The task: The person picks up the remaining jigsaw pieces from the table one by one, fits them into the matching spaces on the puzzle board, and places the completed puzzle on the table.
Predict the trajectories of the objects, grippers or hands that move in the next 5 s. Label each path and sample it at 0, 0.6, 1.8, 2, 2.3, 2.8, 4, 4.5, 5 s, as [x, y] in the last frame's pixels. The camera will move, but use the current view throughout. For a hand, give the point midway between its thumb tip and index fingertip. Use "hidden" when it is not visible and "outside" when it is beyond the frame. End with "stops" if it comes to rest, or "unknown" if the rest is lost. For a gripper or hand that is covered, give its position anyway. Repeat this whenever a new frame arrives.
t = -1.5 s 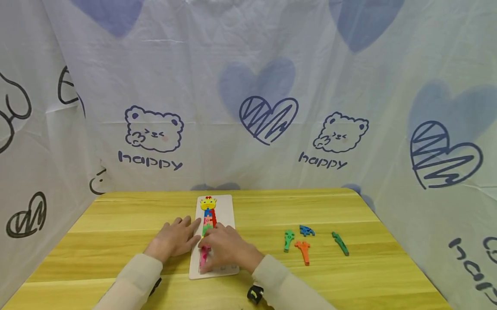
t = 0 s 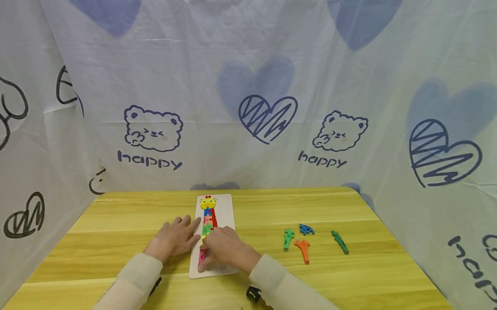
light green giraffe leg puzzle piece: [288, 239] [288, 239] [288, 239] [288, 239] [288, 239] [288, 239] [271, 236] [258, 239] [246, 239]
right hand: [200, 255] [204, 255] [230, 238] [245, 235] [262, 236] [277, 237] [266, 233] [254, 235] [241, 236]

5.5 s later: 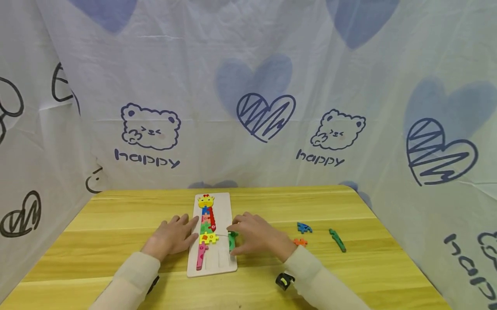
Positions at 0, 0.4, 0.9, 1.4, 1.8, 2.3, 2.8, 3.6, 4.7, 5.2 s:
light green giraffe leg puzzle piece: [232, 241] [225, 244] [217, 248] [212, 253] stops
right hand: [228, 237] [221, 239] [213, 245] [208, 250] [206, 252] [206, 253] [205, 253] [211, 253] [243, 240] [265, 240]

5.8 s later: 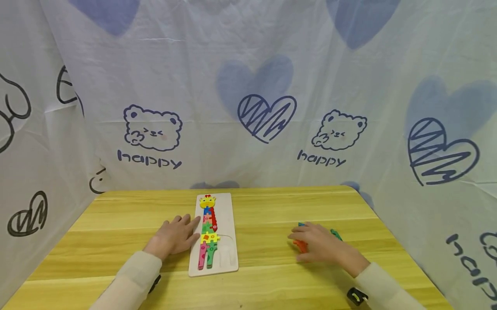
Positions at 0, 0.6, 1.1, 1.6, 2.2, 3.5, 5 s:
orange giraffe leg puzzle piece: [302, 247] [303, 250] [302, 250] [289, 245] [267, 246] [230, 249] [223, 252]
right hand: [288, 243] [295, 248] [293, 246] [281, 242] [261, 242] [224, 246] [217, 250]

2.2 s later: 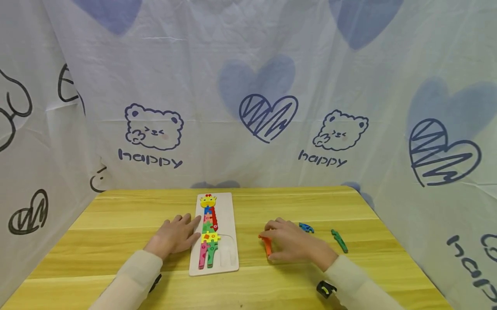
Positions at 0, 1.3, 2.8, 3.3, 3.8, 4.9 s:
orange giraffe leg puzzle piece: [268, 245] [231, 249] [223, 252] stops
right hand: [261, 242] [225, 246] [218, 250] [217, 250] [219, 249] [266, 231]

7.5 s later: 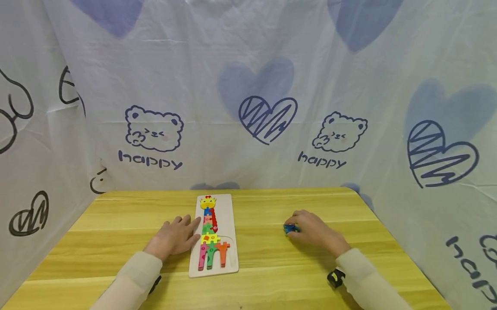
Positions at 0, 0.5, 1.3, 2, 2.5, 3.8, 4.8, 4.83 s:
blue curved puzzle piece: [290, 228] [269, 231] [248, 233] [240, 233] [234, 233] [226, 236] stops
right hand: [283, 226] [261, 229] [242, 231] [234, 232] [229, 233] [220, 235] stops

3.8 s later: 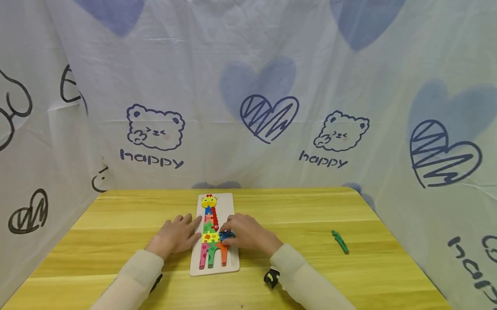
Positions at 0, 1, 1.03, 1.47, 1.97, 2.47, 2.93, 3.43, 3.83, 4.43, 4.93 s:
right hand: [221, 234] [219, 234] [219, 234] [220, 233] [219, 233] [219, 234] [220, 234] [221, 231] [231, 225] [263, 226] [299, 231]

